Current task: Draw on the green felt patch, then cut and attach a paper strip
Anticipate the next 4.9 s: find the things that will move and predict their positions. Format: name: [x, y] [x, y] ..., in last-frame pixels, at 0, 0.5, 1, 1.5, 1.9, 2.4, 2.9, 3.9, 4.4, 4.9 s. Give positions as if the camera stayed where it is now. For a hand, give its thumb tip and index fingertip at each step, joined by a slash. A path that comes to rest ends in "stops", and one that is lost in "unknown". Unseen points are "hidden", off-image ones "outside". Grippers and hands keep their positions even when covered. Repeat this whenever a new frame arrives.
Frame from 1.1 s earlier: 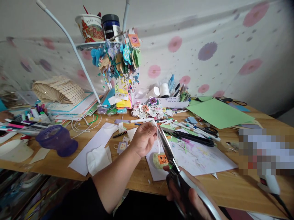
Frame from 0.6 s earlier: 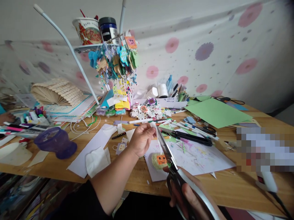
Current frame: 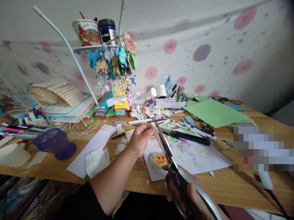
large silver scissors: [174, 166] [175, 165] [185, 146] [186, 146] [185, 149] stops
small white paper strip: [156, 134] [158, 135] [155, 136] [151, 135] [159, 141] [158, 139] [167, 136] [171, 138] [167, 136] [167, 136]
green felt patch with orange face: [159, 160] [159, 160] [159, 160] [159, 160] [159, 160] [159, 160] [159, 160] [170, 155] [155, 153] [156, 154]
left hand: [155, 129]/[155, 129] [158, 132]/[153, 136] [156, 132]/[155, 133] [152, 132]/[150, 135] [159, 134]/[156, 136] [159, 134]/[157, 137] [164, 146]/[159, 139] [158, 159]/[167, 146] [154, 164]/[151, 149] [155, 165]/[152, 149]
right hand: [189, 183]/[163, 171] [189, 182]/[165, 182] [190, 159]/[191, 145] [195, 155]/[193, 146] [161, 134]/[160, 132] [165, 134]/[162, 128] [166, 135]/[169, 132] [183, 150]/[182, 147] [184, 146]/[183, 146] [183, 148]/[178, 147]

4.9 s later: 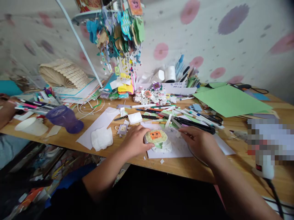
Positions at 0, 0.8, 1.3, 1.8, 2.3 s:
green felt patch with orange face: [156, 136] [152, 131] [154, 129] stops
left hand: [153, 145]/[152, 131] [143, 134]/[146, 129] [153, 134]/[147, 140] [158, 133]/[159, 135] [160, 123]/[162, 124]
right hand: [183, 133]/[178, 131] [187, 137]/[183, 135] [195, 144]/[189, 141] [200, 144]/[194, 142] unknown

